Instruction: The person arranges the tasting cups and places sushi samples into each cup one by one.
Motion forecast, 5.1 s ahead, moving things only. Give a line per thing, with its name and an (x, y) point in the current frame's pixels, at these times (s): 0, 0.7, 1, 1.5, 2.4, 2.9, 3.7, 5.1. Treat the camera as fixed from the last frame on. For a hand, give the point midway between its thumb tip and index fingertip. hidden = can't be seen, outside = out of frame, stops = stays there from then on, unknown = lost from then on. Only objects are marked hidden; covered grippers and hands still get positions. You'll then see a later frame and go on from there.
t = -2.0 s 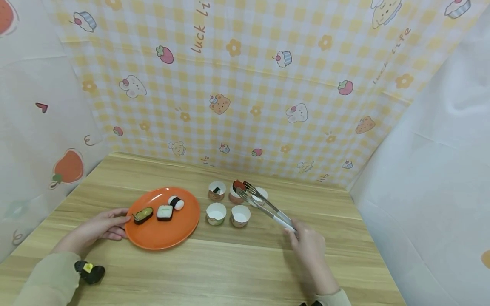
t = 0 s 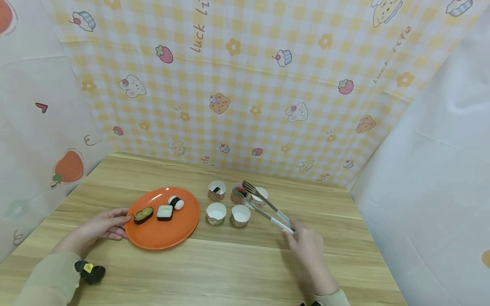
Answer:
metal tongs with white handles: (266, 207) (265, 208) (263, 208) (258, 209) (240, 213) (231, 217) (219, 219) (210, 216)
right hand: (284, 227) (282, 226) (280, 226) (276, 226) (260, 226) (251, 230) (240, 231) (229, 232)

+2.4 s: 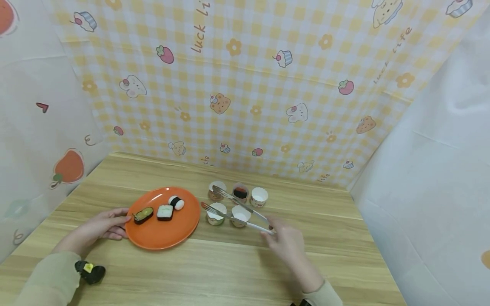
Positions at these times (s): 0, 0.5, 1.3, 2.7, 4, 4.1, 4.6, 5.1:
metal tongs with white handles: (240, 213) (231, 217) (220, 219) (210, 216) (206, 214) stops
right hand: (261, 226) (251, 230) (240, 231) (229, 232) (225, 226) stops

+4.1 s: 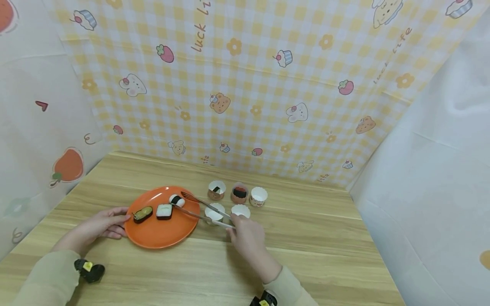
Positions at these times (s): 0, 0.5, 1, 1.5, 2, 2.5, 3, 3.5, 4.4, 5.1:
metal tongs with white handles: (205, 213) (206, 212) (206, 212) (207, 212) (210, 212) (212, 212) (216, 211) (222, 209) (239, 209) (254, 212)
white nigiri with black seaweed band: (177, 201) (179, 200) (180, 199) (180, 199) (181, 197) (183, 197) (187, 195) (193, 192) (210, 189) (227, 190)
right hand: (225, 225) (224, 224) (224, 224) (226, 225) (228, 227) (231, 229) (235, 227) (242, 225) (258, 227) (273, 233)

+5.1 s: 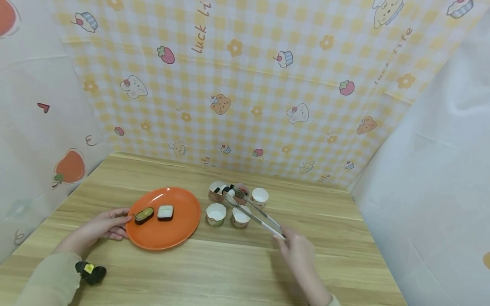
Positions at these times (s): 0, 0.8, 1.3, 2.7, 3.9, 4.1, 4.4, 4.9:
metal tongs with white handles: (255, 212) (266, 214) (273, 215) (285, 214) (286, 214) (286, 214) (285, 215) (282, 213)
white nigiri with black seaweed band: (227, 191) (240, 190) (247, 190) (261, 189) (260, 197) stops
right hand: (274, 233) (284, 235) (291, 236) (303, 236) (303, 237) (303, 237) (301, 236) (298, 234)

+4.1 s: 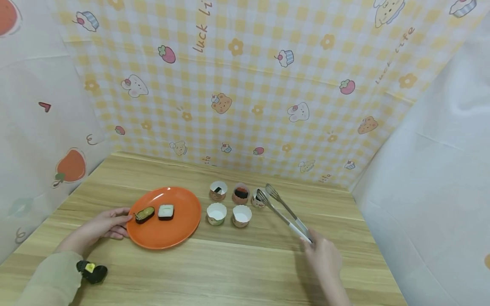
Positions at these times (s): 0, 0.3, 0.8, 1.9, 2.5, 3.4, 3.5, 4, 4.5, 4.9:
metal tongs with white handles: (286, 214) (286, 215) (282, 213) (267, 211) (253, 213) (225, 219) (222, 220) (211, 222) (206, 221) (200, 221)
right hand: (303, 237) (302, 236) (299, 234) (284, 230) (272, 229) (247, 231) (244, 232) (233, 233) (228, 233) (223, 235)

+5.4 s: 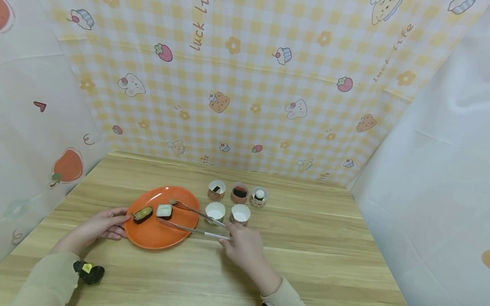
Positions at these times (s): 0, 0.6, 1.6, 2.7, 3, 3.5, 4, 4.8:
metal tongs with white handles: (196, 222) (195, 221) (194, 221) (197, 221) (200, 220) (208, 219) (217, 218) (236, 218)
square white-topped sushi roll: (165, 212) (165, 212) (165, 211) (166, 210) (167, 209) (173, 206) (181, 203) (199, 201)
right hand: (219, 235) (217, 235) (215, 237) (219, 237) (221, 236) (228, 235) (237, 235) (255, 236)

